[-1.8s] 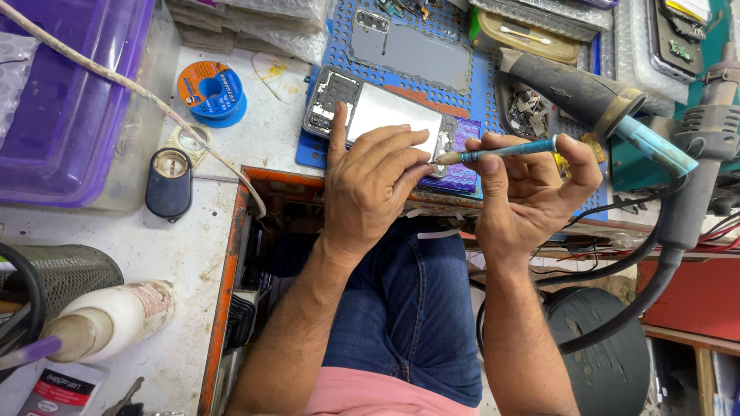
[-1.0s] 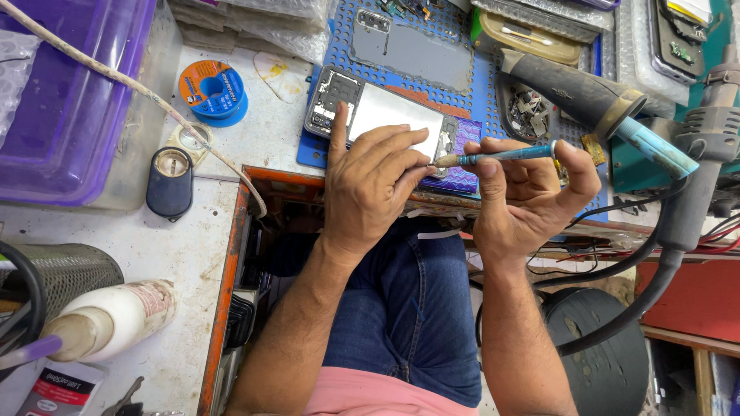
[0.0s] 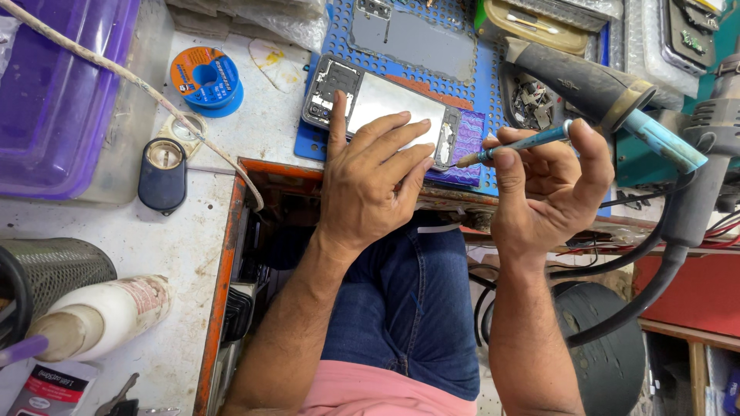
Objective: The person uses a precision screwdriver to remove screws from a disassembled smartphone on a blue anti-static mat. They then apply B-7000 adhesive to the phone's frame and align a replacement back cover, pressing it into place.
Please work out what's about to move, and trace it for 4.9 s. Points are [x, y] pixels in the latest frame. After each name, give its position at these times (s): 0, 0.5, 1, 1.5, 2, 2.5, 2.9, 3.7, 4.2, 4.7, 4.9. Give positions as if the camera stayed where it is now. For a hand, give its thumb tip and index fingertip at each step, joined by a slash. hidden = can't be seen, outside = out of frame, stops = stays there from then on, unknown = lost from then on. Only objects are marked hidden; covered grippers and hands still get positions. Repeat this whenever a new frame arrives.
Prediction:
blue precision screwdriver: [516, 144] [516, 159] [515, 160] [511, 157] [511, 157] [506, 156] [499, 156] [477, 147] [471, 151] [468, 151] [463, 148]
left hand: [431, 161]/[432, 153] [431, 160]/[432, 152] [431, 160]/[433, 152] [429, 158]/[431, 150] [430, 158]/[433, 152] [428, 158]/[430, 152] [425, 159]/[427, 152] [418, 157]/[420, 151] stops
right hand: [505, 154]/[576, 135] [513, 163]/[572, 159] [513, 163]/[572, 157] [509, 160]/[572, 153] [510, 160]/[573, 153] [504, 161]/[563, 154] [499, 164]/[556, 155] [463, 146]/[524, 127] [455, 156]/[517, 135] [450, 158]/[512, 145] [455, 156]/[504, 140]

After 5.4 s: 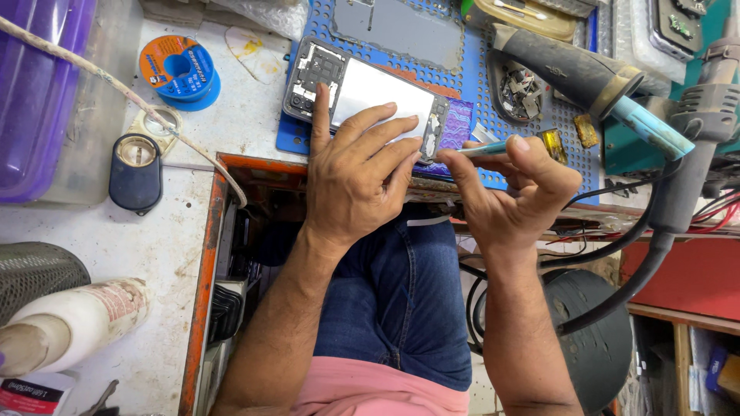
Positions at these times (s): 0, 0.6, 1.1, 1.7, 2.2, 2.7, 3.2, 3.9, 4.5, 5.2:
blue precision screwdriver: [476, 150] [514, 140] [491, 142] [468, 142] [472, 138] [477, 130] [493, 131] [485, 134] [479, 137] [507, 136]
right hand: [450, 157]/[526, 143] [499, 147]/[580, 139] [478, 152]/[544, 136] [453, 154]/[504, 132] [458, 149]/[524, 121] [461, 151]/[533, 117] [483, 142]/[556, 112] [471, 146]/[546, 119] [455, 150]/[532, 114] [492, 143]/[573, 120]

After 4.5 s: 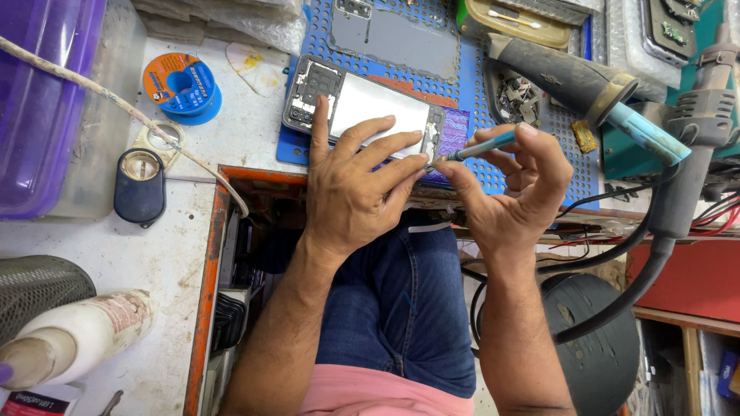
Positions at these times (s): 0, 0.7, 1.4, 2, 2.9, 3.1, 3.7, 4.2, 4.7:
blue precision screwdriver: [474, 149] [503, 146] [474, 170] [497, 170] [521, 152] [560, 120] [542, 158] [583, 170] [553, 149]
left hand: [426, 169]/[427, 162] [426, 170]/[425, 163] [418, 165]/[416, 160] [419, 164]/[418, 161] [421, 164]/[421, 158] [422, 164]/[421, 159] [485, 166]/[480, 161] [527, 87]/[510, 87] [501, 96]/[505, 83]
right hand: [451, 161]/[524, 127] [488, 154]/[568, 130] [474, 172]/[527, 160] [493, 175]/[552, 162] [517, 153]/[593, 136] [552, 129]/[642, 107] [531, 166]/[609, 145] [570, 166]/[639, 190] [544, 149]/[583, 170]

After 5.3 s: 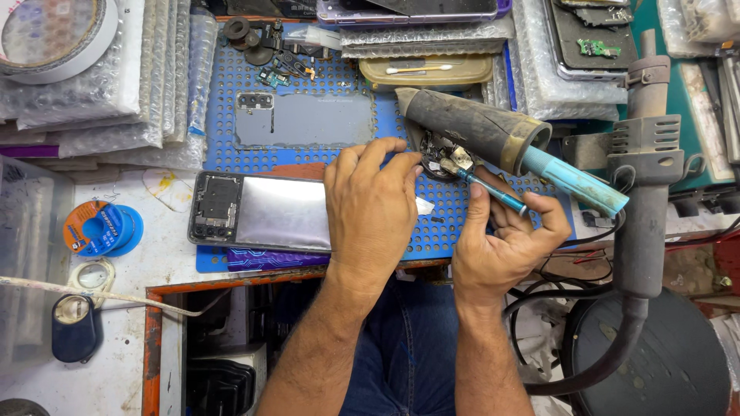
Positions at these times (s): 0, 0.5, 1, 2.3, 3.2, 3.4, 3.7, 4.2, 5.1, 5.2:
blue precision screwdriver: [486, 188] [506, 196] [498, 269] [423, 224] [394, 227] [386, 225] [399, 223] [401, 226] [382, 231] [384, 233]
left hand: [418, 169]/[416, 156] [449, 173]/[439, 148] [405, 289]/[389, 285] [358, 277]/[318, 236] [347, 266]/[322, 236] [344, 261]/[317, 234] [345, 260]/[316, 231] [339, 259]/[309, 230] stops
right hand: [480, 191]/[528, 200] [502, 202]/[554, 217] [497, 283]/[572, 275] [402, 248]/[451, 233] [376, 247]/[404, 233] [370, 249]/[392, 233] [384, 240]/[419, 229] [378, 238]/[408, 231] [364, 253]/[382, 238] [366, 250]/[386, 238]

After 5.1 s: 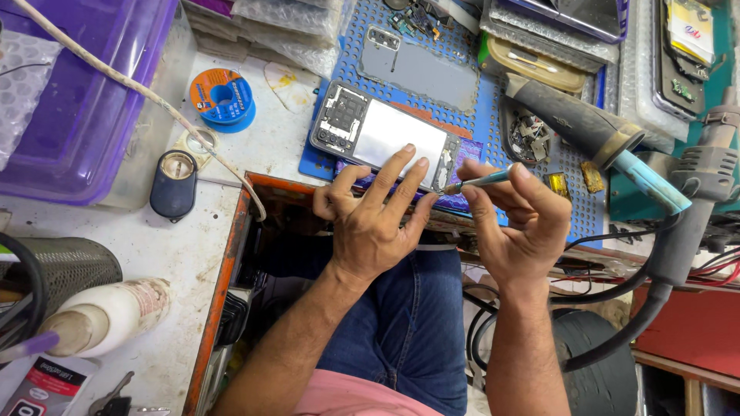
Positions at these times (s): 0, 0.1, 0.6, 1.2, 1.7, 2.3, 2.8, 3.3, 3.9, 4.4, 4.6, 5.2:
blue precision screwdriver: [479, 181] [481, 184] [532, 202] [517, 188] stops
phone back cover: [417, 68] [417, 68] [417, 68] [417, 68] [414, 69] [457, 22] [464, 220] [597, 295] [536, 299] [492, 278] [456, 256] [391, 284]
left hand: [433, 196]/[422, 165] [431, 196]/[420, 166] [432, 199]/[422, 165] [411, 206]/[356, 174] [400, 187]/[313, 155] [404, 180]/[327, 139] [460, 239]/[422, 172] [422, 303]/[404, 231] [405, 294]/[403, 257] [416, 286]/[420, 254] [411, 283]/[423, 253] [399, 266]/[391, 240]
right hand: [467, 193]/[522, 172] [470, 190]/[527, 173] [531, 199]/[577, 230] [512, 189]/[529, 191] [425, 88]/[433, 33] [466, 28]/[463, 5] [498, 220]/[472, 202] [556, 355]/[554, 338] [505, 334]/[495, 315] [508, 321]/[490, 316] [471, 300]/[458, 297] [560, 118]/[559, 94]

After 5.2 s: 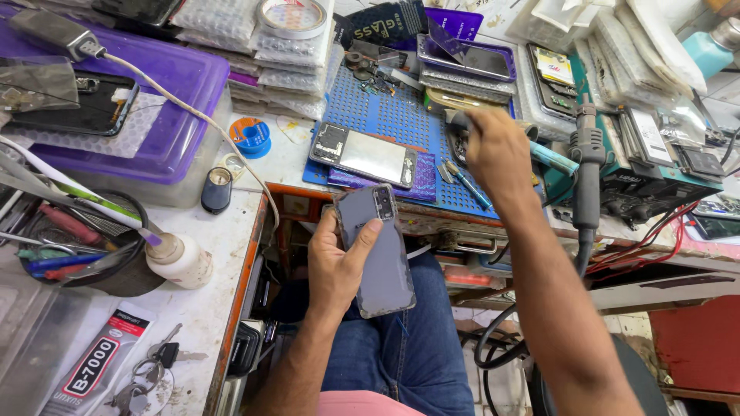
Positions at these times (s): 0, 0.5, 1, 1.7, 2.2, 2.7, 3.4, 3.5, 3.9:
phone back cover: [376, 251] [364, 259] [400, 315] [410, 343] [412, 343] stops
cotton swab: hidden hidden [480, 265] [451, 314] [451, 315] [450, 316] [452, 319] [451, 321] [456, 324]
left hand: [376, 222]/[369, 210] [373, 233]/[363, 216] [413, 290]/[402, 278] [421, 323]/[413, 311] [423, 324]/[416, 310] stops
right hand: [467, 117]/[463, 103] [440, 85]/[442, 85] [477, 254]/[475, 240] [446, 311]/[451, 304] [445, 312]/[450, 307] [445, 314]/[451, 308] [446, 315]/[452, 312] [446, 316]/[452, 313] [452, 319]/[458, 315]

